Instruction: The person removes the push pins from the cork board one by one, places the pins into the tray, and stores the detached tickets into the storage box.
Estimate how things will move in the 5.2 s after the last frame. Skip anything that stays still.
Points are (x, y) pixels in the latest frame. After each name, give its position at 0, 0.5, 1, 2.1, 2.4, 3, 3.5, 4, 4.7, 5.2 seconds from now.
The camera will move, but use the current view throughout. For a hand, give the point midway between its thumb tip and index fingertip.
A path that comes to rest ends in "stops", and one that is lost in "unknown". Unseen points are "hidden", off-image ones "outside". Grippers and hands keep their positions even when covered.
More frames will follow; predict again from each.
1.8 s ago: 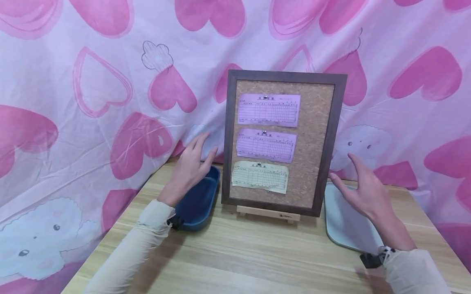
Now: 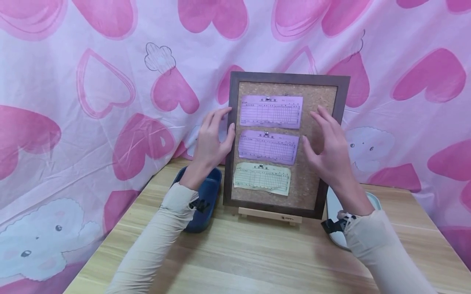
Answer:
left hand: (233, 115) (239, 108) (241, 103) (246, 103) stops
right hand: (309, 126) (294, 122) (282, 119) (276, 108) (273, 103) (271, 100) stops

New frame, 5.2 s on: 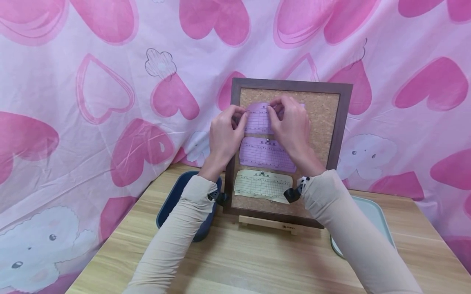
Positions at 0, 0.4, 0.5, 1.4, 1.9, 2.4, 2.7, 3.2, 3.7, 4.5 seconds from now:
purple paper ticket: (269, 118) (269, 118) (269, 118) (273, 120) (272, 119) (269, 121) (265, 121) (258, 124) (248, 129) (235, 138)
metal push pin: (269, 105) (269, 105) (269, 104) (278, 107) (286, 112) (296, 118) (301, 122) (309, 129) (320, 142) (335, 161)
left hand: (247, 112) (247, 112) (247, 112) (247, 113) (245, 115) (242, 119) (236, 122) (229, 126) (221, 133) (210, 145)
right hand: (272, 105) (272, 106) (272, 106) (281, 110) (291, 114) (300, 119) (305, 124) (313, 133) (324, 145) (339, 165)

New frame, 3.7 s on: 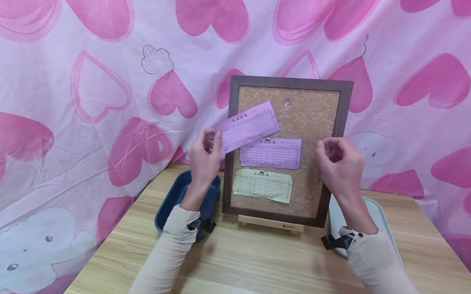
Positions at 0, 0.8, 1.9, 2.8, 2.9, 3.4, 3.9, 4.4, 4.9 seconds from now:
purple paper ticket: (247, 127) (235, 137) (217, 150) (203, 165) (202, 168) (192, 181) (194, 194) (195, 202) (196, 204)
metal push pin: (320, 140) (335, 160) (349, 179) (354, 189) (354, 190) (352, 199) (344, 208) (340, 215) (339, 215)
left hand: (219, 132) (209, 144) (192, 153) (177, 156) (177, 157) (175, 160) (186, 172) (190, 178) (192, 181)
right hand: (325, 144) (340, 164) (357, 182) (359, 193) (359, 194) (356, 203) (349, 213) (344, 220) (343, 220)

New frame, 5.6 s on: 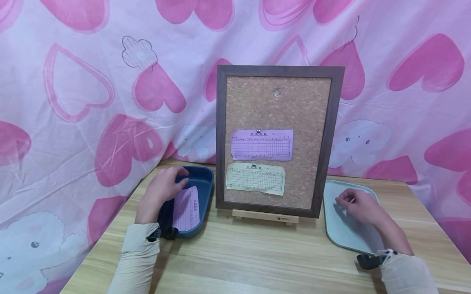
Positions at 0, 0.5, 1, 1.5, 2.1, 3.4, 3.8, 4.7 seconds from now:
left hand: (187, 178) (190, 169) (197, 159) (203, 157) (212, 158) (230, 139) (231, 137) (231, 143)
right hand: (340, 204) (343, 191) (343, 180) (336, 170) (317, 172) (271, 150) (266, 141) (262, 134)

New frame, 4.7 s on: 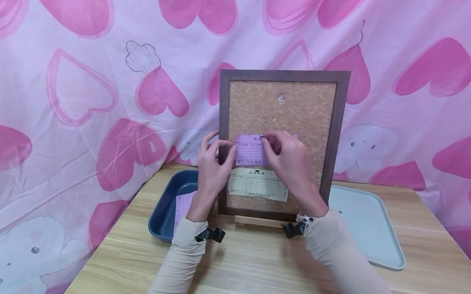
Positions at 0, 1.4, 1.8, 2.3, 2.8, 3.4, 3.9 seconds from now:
metal push pin: (261, 136) (261, 137) (260, 138) (260, 139) (265, 145) (276, 152) (292, 160)
right hand: (266, 139) (264, 140) (263, 139) (262, 142) (267, 148) (278, 157) (296, 164)

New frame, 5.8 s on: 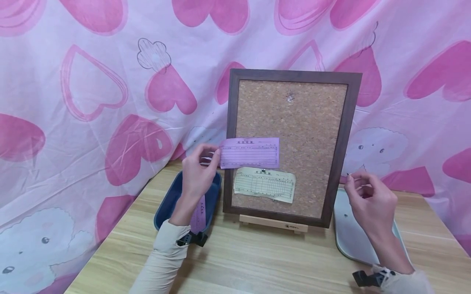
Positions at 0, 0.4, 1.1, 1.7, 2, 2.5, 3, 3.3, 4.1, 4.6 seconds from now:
purple paper ticket: (249, 153) (241, 157) (224, 163) (221, 167) (217, 172) (210, 180) (203, 193) (198, 198) (192, 204) (195, 207)
metal push pin: (349, 174) (353, 176) (357, 178) (355, 184) (355, 186) (354, 189) (350, 195) (348, 201) (351, 216) (350, 216)
left hand: (219, 150) (211, 152) (197, 150) (195, 151) (193, 151) (192, 155) (195, 164) (194, 170) (196, 177) (209, 163)
right hand: (355, 179) (360, 182) (363, 184) (360, 189) (360, 191) (357, 193) (355, 199) (354, 205) (357, 218) (356, 218)

